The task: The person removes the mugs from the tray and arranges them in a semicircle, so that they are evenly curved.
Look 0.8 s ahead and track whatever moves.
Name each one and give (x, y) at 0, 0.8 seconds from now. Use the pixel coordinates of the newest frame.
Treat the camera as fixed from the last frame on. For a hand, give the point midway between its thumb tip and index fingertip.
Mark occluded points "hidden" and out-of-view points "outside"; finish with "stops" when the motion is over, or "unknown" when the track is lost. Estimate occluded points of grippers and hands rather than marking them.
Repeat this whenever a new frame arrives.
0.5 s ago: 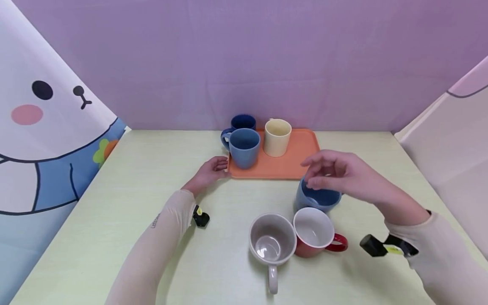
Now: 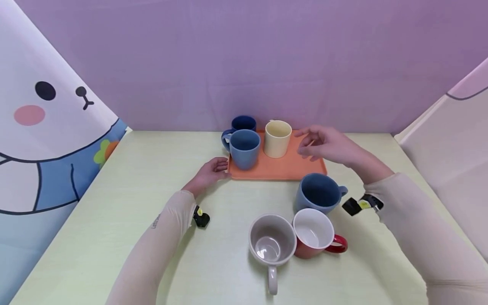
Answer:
right hand: (296, 144) (286, 127)

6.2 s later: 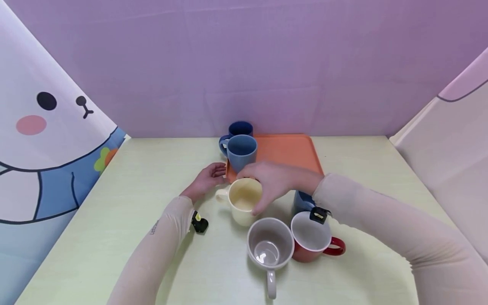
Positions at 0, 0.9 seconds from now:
cream mug: (245, 202) (236, 215)
right hand: (242, 198) (234, 209)

